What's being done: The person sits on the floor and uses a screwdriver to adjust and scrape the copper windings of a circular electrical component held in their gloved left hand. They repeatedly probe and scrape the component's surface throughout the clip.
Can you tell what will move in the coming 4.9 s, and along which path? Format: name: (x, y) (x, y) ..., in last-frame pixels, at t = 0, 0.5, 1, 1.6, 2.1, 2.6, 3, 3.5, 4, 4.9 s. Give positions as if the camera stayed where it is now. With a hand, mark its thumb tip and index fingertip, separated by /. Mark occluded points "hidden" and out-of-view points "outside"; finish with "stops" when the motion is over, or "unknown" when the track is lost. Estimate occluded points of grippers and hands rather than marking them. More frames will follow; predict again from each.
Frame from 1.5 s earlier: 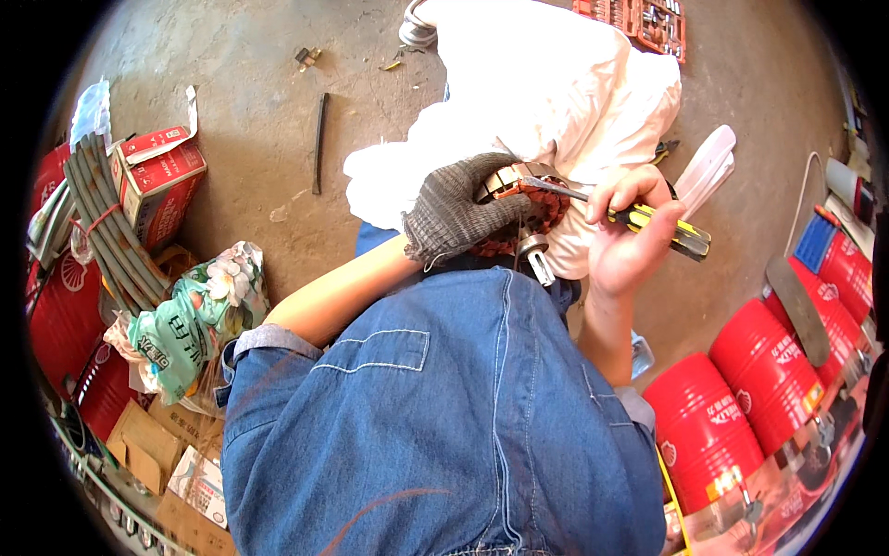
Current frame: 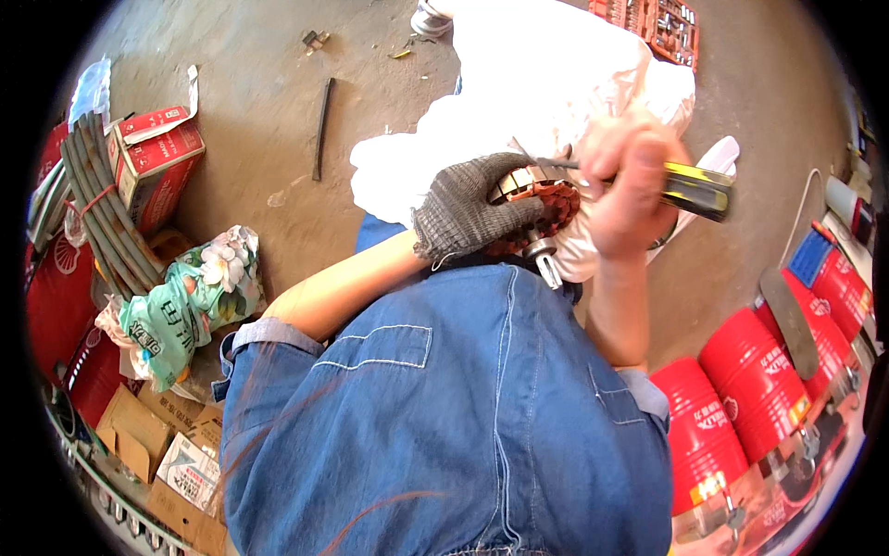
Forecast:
yellow and black screwdriver: (650, 181) (636, 169) (598, 110) (507, 89) (578, 94) (589, 87) (548, 106) (630, 170) (612, 175) (586, 285)
left hand: (539, 210)/(527, 164) (542, 210)/(527, 167) (538, 215)/(521, 164) (545, 219)/(533, 174) (539, 215)/(528, 165) (541, 213)/(527, 166) (541, 215)/(526, 168) (524, 224)/(531, 160) (528, 223)/(530, 160) (509, 237)/(523, 154)
right hand: (655, 141)/(607, 176) (591, 115)/(587, 167) (566, 65)/(573, 126) (449, 65)/(488, 108) (527, 42)/(546, 106) (537, 30)/(548, 97) (497, 64)/(521, 121) (603, 114)/(596, 173) (588, 126)/(585, 177) (579, 301)/(578, 270)

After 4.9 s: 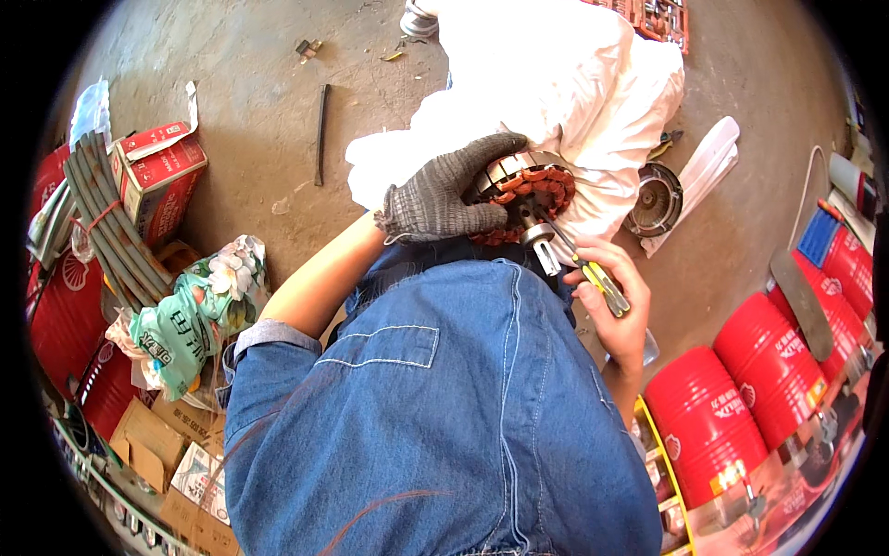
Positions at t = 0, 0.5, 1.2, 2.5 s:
yellow and black screwdriver: (589, 268) (592, 264) (567, 243) (582, 230)
right hand: (582, 284)/(581, 254) (608, 285)/(603, 265) (580, 257)/(579, 239) (574, 240)/(582, 227)

